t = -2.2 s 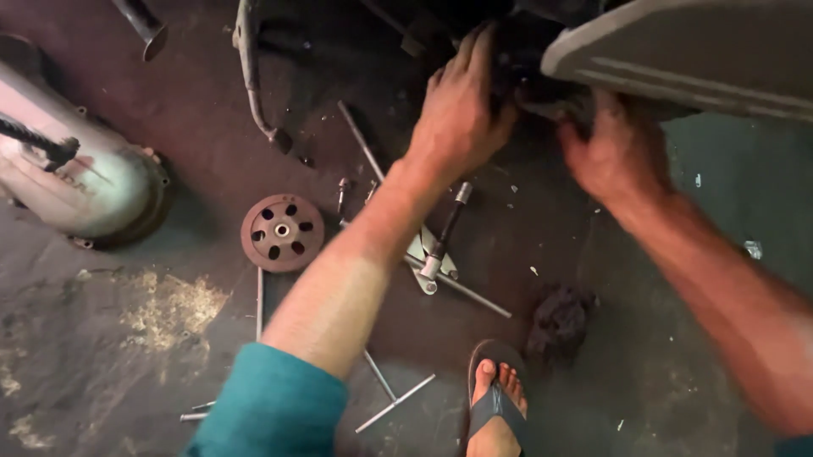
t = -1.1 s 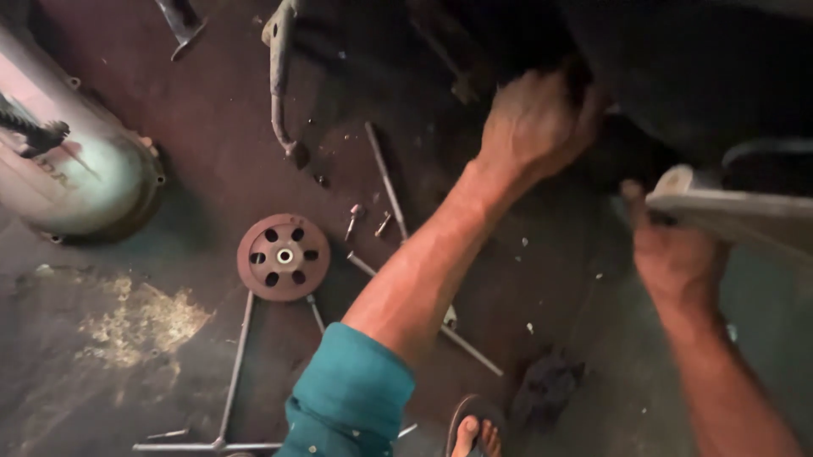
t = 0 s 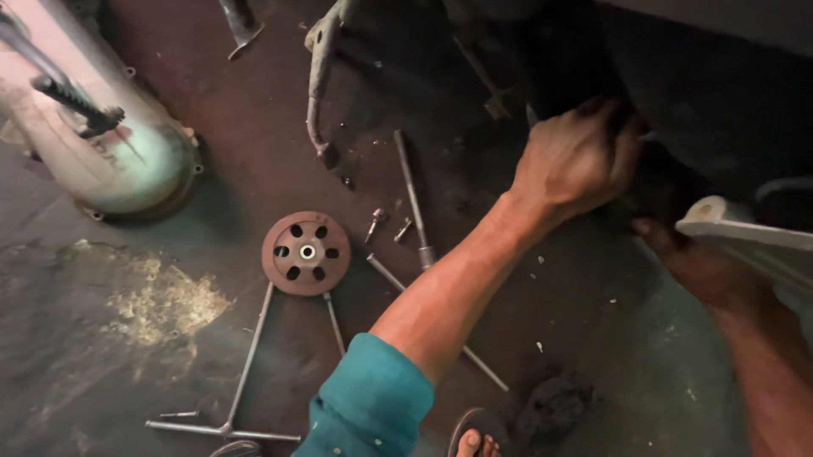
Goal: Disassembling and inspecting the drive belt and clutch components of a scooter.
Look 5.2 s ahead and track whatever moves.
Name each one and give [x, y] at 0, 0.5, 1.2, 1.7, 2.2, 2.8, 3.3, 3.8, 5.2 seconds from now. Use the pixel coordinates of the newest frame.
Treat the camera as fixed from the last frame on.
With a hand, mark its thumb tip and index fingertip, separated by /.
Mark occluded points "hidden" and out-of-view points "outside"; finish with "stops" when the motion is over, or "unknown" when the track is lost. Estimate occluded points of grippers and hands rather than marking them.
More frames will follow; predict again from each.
metal clutch and pulley assembly: [638, 182] [643, 190] [644, 199] [631, 207] [620, 206] [613, 219] [528, 172] [495, 167] [458, 183]
black toothed drive belt: hidden hidden hidden hidden hidden hidden [580, 110] [580, 110] [530, 195]
left hand: [632, 131]/[625, 109] [613, 139]/[607, 141] [604, 138]/[607, 137] [629, 152]/[604, 149] [623, 144]/[612, 145] [604, 155]/[585, 162] [553, 197]/[500, 126] [515, 210]/[448, 134] [395, 161]/[450, 157]
right hand: [644, 234]/[690, 225] [628, 245]/[685, 270] [613, 245]/[668, 241] [593, 242]/[656, 263] [595, 251]/[639, 283] [583, 277]/[594, 285] [521, 244]/[538, 244] [547, 225]/[550, 213] [537, 221]/[547, 185]

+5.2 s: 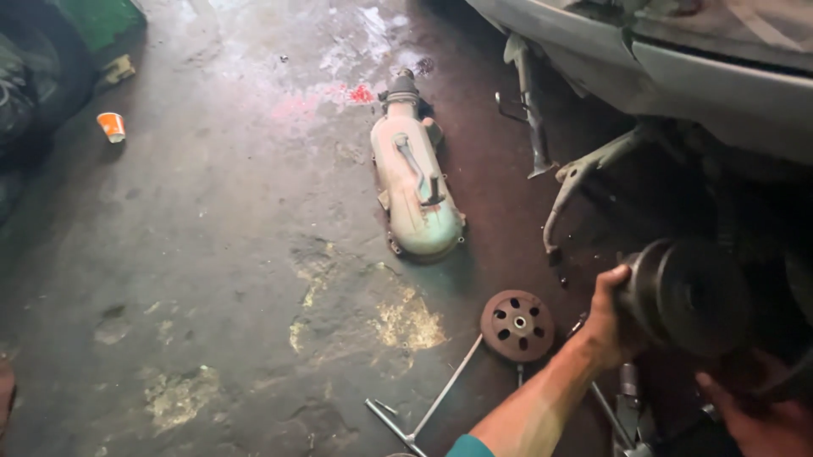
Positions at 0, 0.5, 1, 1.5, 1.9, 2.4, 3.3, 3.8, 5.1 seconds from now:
metal clutch and pulley assembly: [683, 297] [678, 300] [657, 300] [503, 297] [389, 303] [368, 320] [364, 326] stops
black toothed drive belt: [772, 349] [782, 347] [808, 320] outside [735, 235] [770, 236] [800, 274] [797, 279] [699, 210]
left hand: [618, 266]/[672, 280] [604, 276]/[669, 276] [584, 280]/[644, 278] [443, 296]/[478, 276] [405, 310]/[351, 286] [393, 332]/[336, 300] [489, 360]/[486, 349] [725, 222]/[689, 214] [595, 189]/[589, 183]
right hand: [781, 396]/[802, 357] [763, 389]/[756, 373] [755, 370]/[754, 384] [749, 340]/[741, 370] [626, 279]/[621, 304] [691, 277]/[700, 293] [752, 395]/[755, 379] [794, 381]/[796, 371] [755, 269]/[778, 252]

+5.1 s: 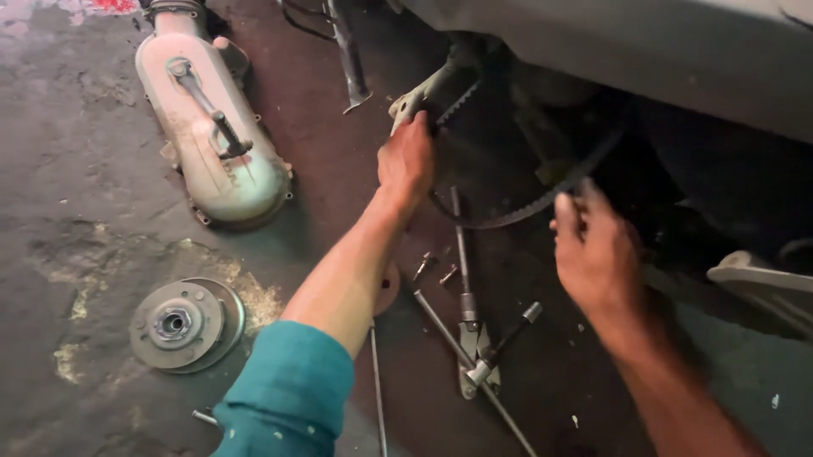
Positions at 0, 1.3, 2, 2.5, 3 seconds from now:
black toothed drive belt: [518, 146] [493, 119] [543, 178] stops
dark cloth rag: outside outside outside [454, 395] outside
left hand: [430, 131]/[424, 124] [494, 152]/[488, 113] [506, 347]/[503, 335] [452, 359]/[453, 345] outside/[597, 421]
right hand: [560, 200]/[575, 181] [507, 310]/[507, 293] outside outside/[467, 420] [618, 351]/[578, 349]

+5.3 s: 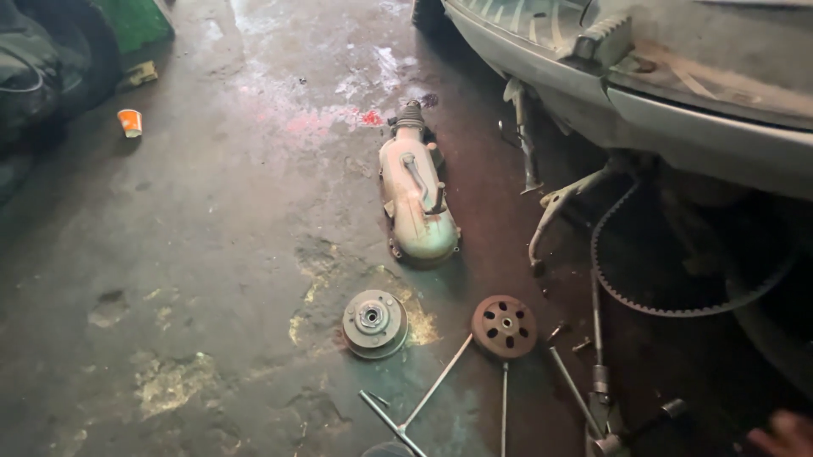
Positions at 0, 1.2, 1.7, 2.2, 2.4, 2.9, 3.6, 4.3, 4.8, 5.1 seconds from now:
dark cloth rag: hidden [660, 429] [662, 431] [664, 433] [665, 434] [614, 393] [675, 427] [719, 402] [592, 392] [709, 448]

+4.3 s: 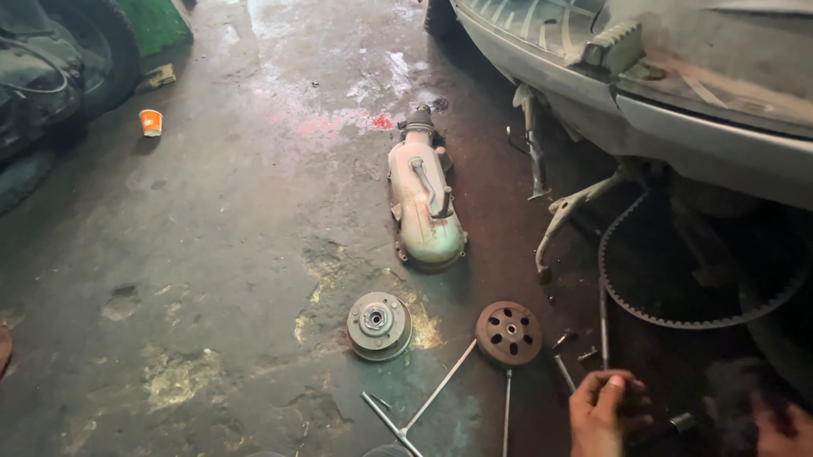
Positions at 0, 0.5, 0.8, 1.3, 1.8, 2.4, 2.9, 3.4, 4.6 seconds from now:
dark cloth rag: [743, 400] [610, 382] [732, 441] [680, 416] [740, 429] outside [605, 368] [693, 438] [605, 417]
left hand: [620, 375]/[639, 383] [610, 378]/[609, 352] [612, 367]/[616, 354] unknown
right hand: [756, 404]/[782, 410] [669, 414]/[671, 410] [770, 395]/[752, 385] [803, 402]/[782, 382] [757, 415]/[740, 381] [793, 424]/[810, 408] [765, 445]/[657, 426] outside/[688, 435] outside

